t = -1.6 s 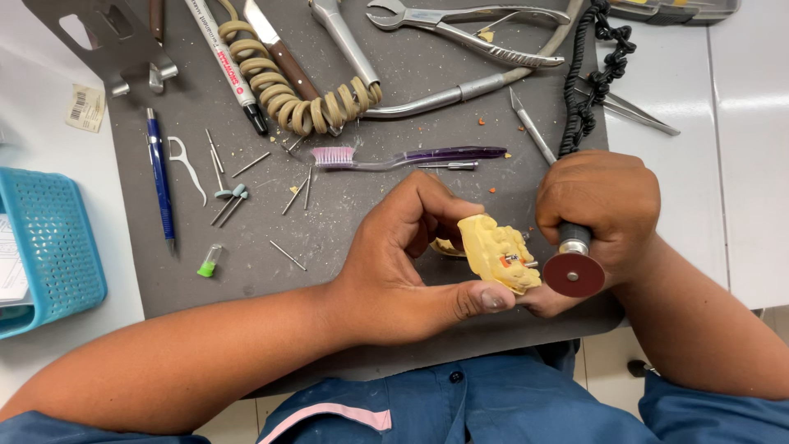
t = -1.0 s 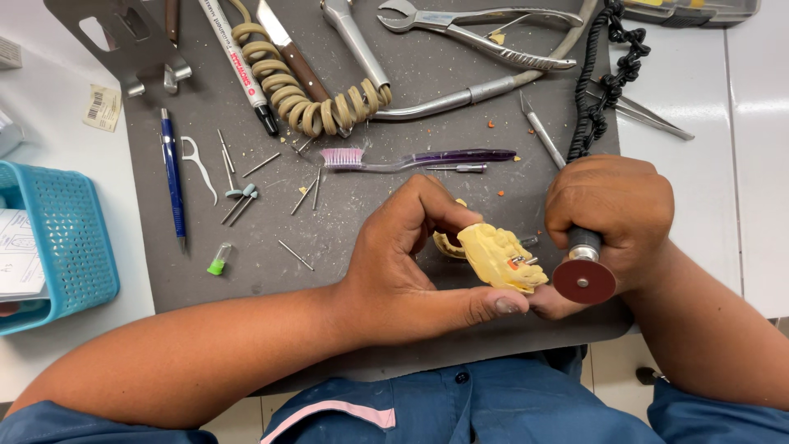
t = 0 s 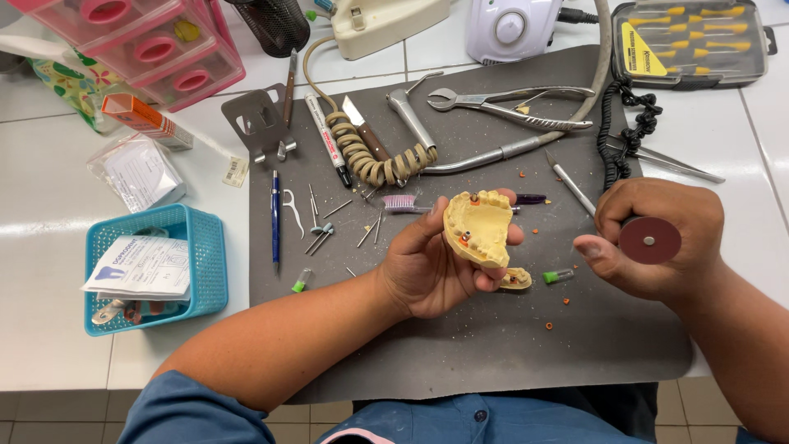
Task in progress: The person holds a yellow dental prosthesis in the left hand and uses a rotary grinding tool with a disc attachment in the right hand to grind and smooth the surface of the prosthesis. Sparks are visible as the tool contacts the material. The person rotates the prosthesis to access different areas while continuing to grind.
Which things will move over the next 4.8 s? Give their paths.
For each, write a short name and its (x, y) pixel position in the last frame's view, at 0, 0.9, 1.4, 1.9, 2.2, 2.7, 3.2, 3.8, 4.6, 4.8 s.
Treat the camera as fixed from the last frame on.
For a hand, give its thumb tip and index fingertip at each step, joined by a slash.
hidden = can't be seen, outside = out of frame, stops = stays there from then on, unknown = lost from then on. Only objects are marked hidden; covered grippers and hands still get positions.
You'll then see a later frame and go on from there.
yellow dental model: (478, 229) (234, 224) (175, 269) (55, 330) (18, 355) (10, 350) outside outside outside (21, 271)
rotary grinder with red disc: (644, 236) (405, 178) (390, 203) (306, 236) (266, 258) (252, 260) (216, 253) (209, 241) (101, 235) (84, 200)
left hand: (423, 190)/(489, 198) (170, 224)/(263, 189) (113, 276)/(203, 235) outside/(90, 285) outside/(62, 297) outside/(58, 297) outside/(25, 288) outside/(25, 275) outside/(2, 252) (12, 304)/(23, 232)
right hand: (575, 239)/(619, 241) (361, 180)/(387, 199) (380, 223)/(373, 209) (284, 259)/(287, 236) (244, 276)/(250, 260) (231, 271)/(237, 263) (199, 265)/(202, 257) (193, 256)/(196, 248) (82, 248)/(105, 249) (47, 211)/(110, 226)

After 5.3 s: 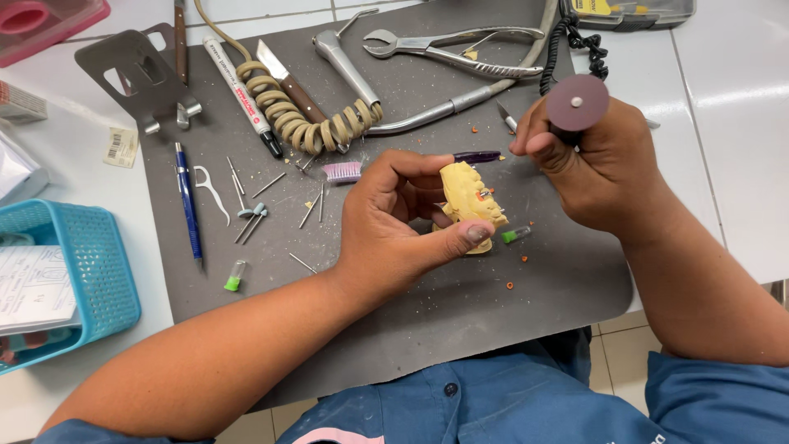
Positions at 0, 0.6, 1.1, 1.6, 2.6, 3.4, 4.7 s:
yellow dental model: (471, 197) (472, 157) (504, 148) (520, 154) hidden (504, 179) (508, 179)
rotary grinder with red disc: (570, 127) (551, 136) (574, 128) (581, 136) (566, 148) (561, 159) (565, 157)
left hand: (476, 233)/(447, 168) (477, 201)/(451, 133) (507, 190)/(485, 128) (520, 192)/(500, 137) unknown
right hand: (530, 146)/(540, 148) (495, 209)/(539, 147) (524, 200)/(568, 139) (534, 202)/(580, 143) (527, 218)/(563, 156) (523, 230)/(558, 167) (528, 225)/(562, 168)

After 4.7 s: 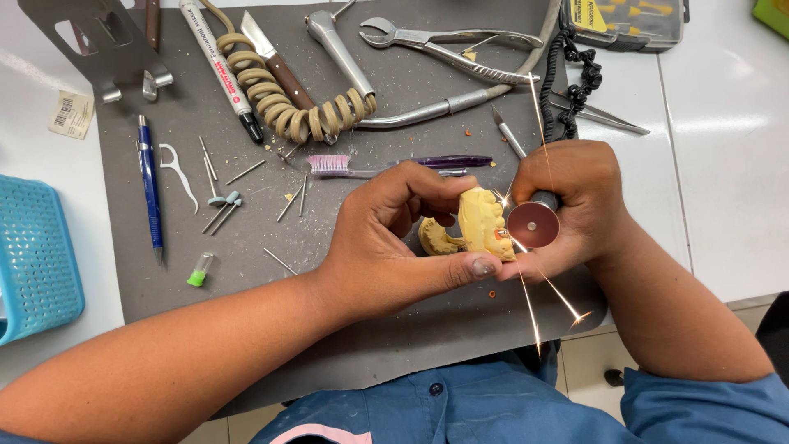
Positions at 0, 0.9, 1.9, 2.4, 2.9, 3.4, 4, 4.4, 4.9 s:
yellow dental model: (483, 224) (490, 217) (495, 223) (504, 235) (509, 244) stops
rotary grinder with red disc: (544, 201) (548, 196) (550, 202) (558, 211) (561, 219) stops
left hand: (481, 268)/(473, 196) (488, 258)/(477, 191) (492, 265)/(482, 201) (500, 277)/(489, 213) (504, 283)/(493, 223) stops
right hand: (500, 270)/(539, 210) (505, 263)/(542, 202) (508, 269)/(547, 210) (516, 278)/(550, 219) (521, 286)/(557, 225) stops

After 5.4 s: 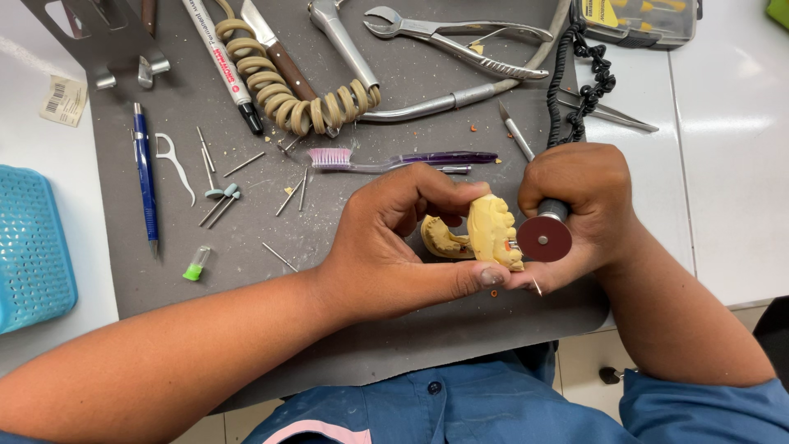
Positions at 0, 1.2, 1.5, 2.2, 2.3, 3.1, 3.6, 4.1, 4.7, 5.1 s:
yellow dental model: (493, 233) (488, 221) (489, 221) (489, 220) (489, 220) (490, 219) (499, 228) (502, 220) (498, 214) (493, 215)
left hand: (488, 276)/(476, 211) (483, 263)/(472, 198) (483, 264)/(473, 199) (483, 264)/(470, 200) (483, 265)/(470, 198) (484, 263)/(471, 198) (493, 278)/(470, 208) (498, 272)/(475, 203) (494, 260)/(477, 193) (489, 259)/(471, 194)
right hand: (509, 279)/(546, 216) (505, 269)/(542, 208) (504, 265)/(544, 206) (507, 272)/(543, 208) (506, 272)/(542, 208) (501, 266)/(542, 206) (511, 275)/(554, 211) (516, 270)/(553, 205) (517, 258)/(553, 198) (508, 260)/(545, 200)

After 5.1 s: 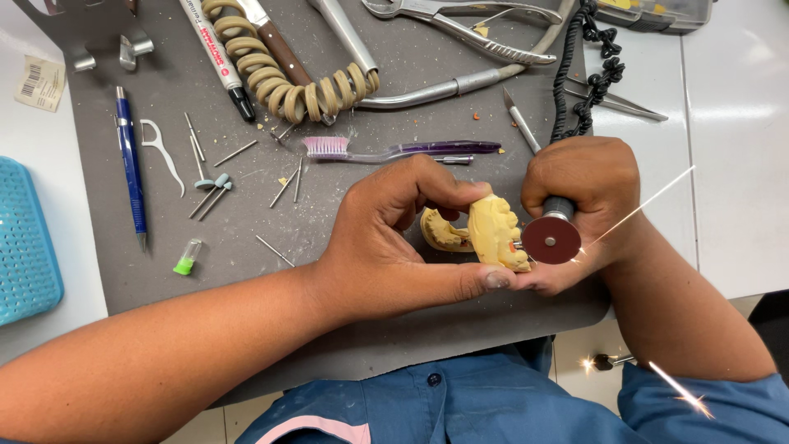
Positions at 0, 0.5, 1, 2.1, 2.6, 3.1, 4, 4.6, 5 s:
yellow dental model: (496, 234) (490, 225) (489, 226) (485, 218) (485, 218) (486, 218) (475, 231) (474, 234) (479, 237)
rotary grinder with red disc: (557, 211) (552, 204) (553, 201) (548, 195) (549, 195) (550, 195) (541, 210) stops
left hand: (490, 280)/(473, 212) (483, 274)/(467, 203) (484, 272)/(468, 202) (478, 264)/(462, 195) (479, 265)/(459, 197) (478, 266)/(462, 196) (466, 280)/(452, 206) (465, 282)/(452, 209) (470, 285)/(455, 212)
right hand: (509, 276)/(548, 214) (508, 271)/(544, 209) (505, 269)/(544, 209) (503, 264)/(543, 201) (501, 264)/(541, 201) (504, 267)/(542, 201) (486, 281)/(534, 214) (487, 281)/(531, 217) (492, 282)/(537, 220)

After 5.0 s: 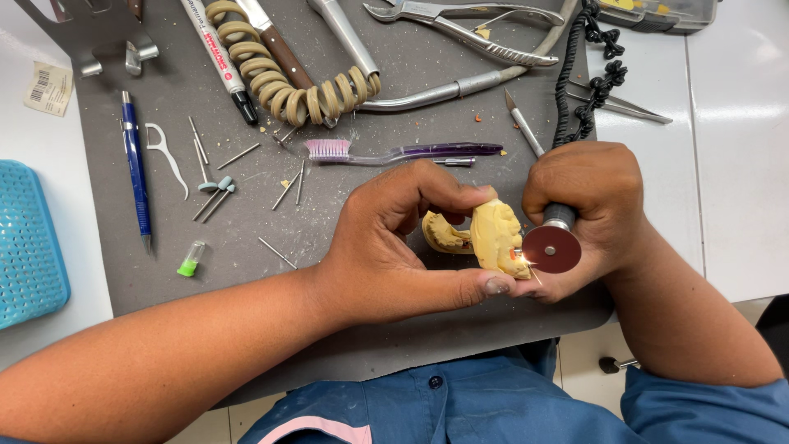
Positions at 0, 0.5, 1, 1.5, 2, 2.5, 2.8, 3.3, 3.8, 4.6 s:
yellow dental model: (498, 239) (498, 240) (498, 241) (497, 243) (510, 246) (511, 234) (500, 224) (506, 220) (498, 229) (489, 238)
rotary grinder with red disc: (558, 218) (563, 217) (559, 219) (557, 220) (565, 225) (579, 215) (575, 211) (584, 207) (571, 218) (563, 221)
left hand: (489, 286)/(475, 215) (490, 287)/(472, 217) (493, 288)/(473, 219) (490, 291)/(473, 222) (504, 289)/(488, 224) (492, 255)/(473, 218) (489, 260)/(468, 200) (494, 249)/(490, 184) (499, 282)/(481, 170) (498, 285)/(468, 192)
right hand: (510, 283)/(554, 222) (509, 285)/(557, 224) (513, 287)/(552, 224) (506, 289)/(550, 226) (522, 286)/(561, 227) (524, 270)/(571, 222) (522, 252)/(564, 218) (527, 251)/(566, 216) (511, 273)/(562, 218) (504, 269)/(552, 221)

